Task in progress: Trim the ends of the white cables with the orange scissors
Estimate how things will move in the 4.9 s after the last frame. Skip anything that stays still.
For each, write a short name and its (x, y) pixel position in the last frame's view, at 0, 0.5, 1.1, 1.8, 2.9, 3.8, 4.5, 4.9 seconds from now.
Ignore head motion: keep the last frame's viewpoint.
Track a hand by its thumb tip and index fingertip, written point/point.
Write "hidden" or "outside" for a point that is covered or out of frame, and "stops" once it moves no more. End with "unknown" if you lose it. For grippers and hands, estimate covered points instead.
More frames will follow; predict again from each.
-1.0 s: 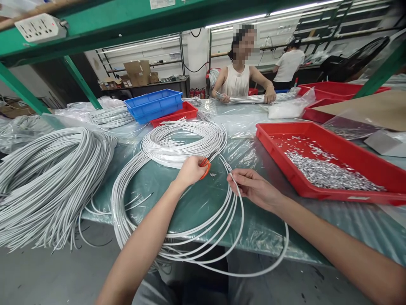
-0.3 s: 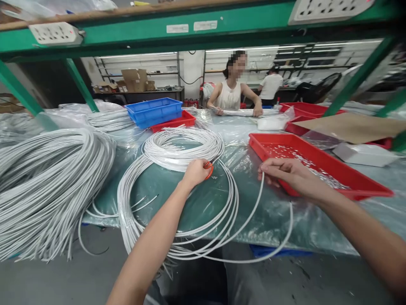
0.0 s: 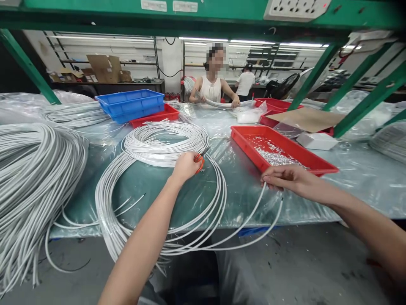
orange-handled scissors: (200, 162) (202, 163) (202, 162) (209, 161) (210, 162) (215, 168) stops
white cable: (216, 245) (215, 254) (215, 254) (215, 254) hidden hidden hidden hidden
white cable: hidden hidden (205, 235) (224, 231) (223, 230) (219, 227) stops
left hand: (198, 162)/(197, 166) (199, 164)/(199, 168) (200, 164)/(199, 168) (224, 160)/(217, 163) (228, 159)/(216, 170) (219, 170)/(205, 172) (219, 171)/(204, 173) (218, 170)/(208, 177)
right hand: (262, 179)/(262, 185) (221, 171)/(234, 176) (216, 157)/(216, 162) (223, 160)/(225, 173) (223, 165)/(221, 171) (227, 157)/(227, 164) (226, 160)/(225, 167) (226, 159)/(227, 167)

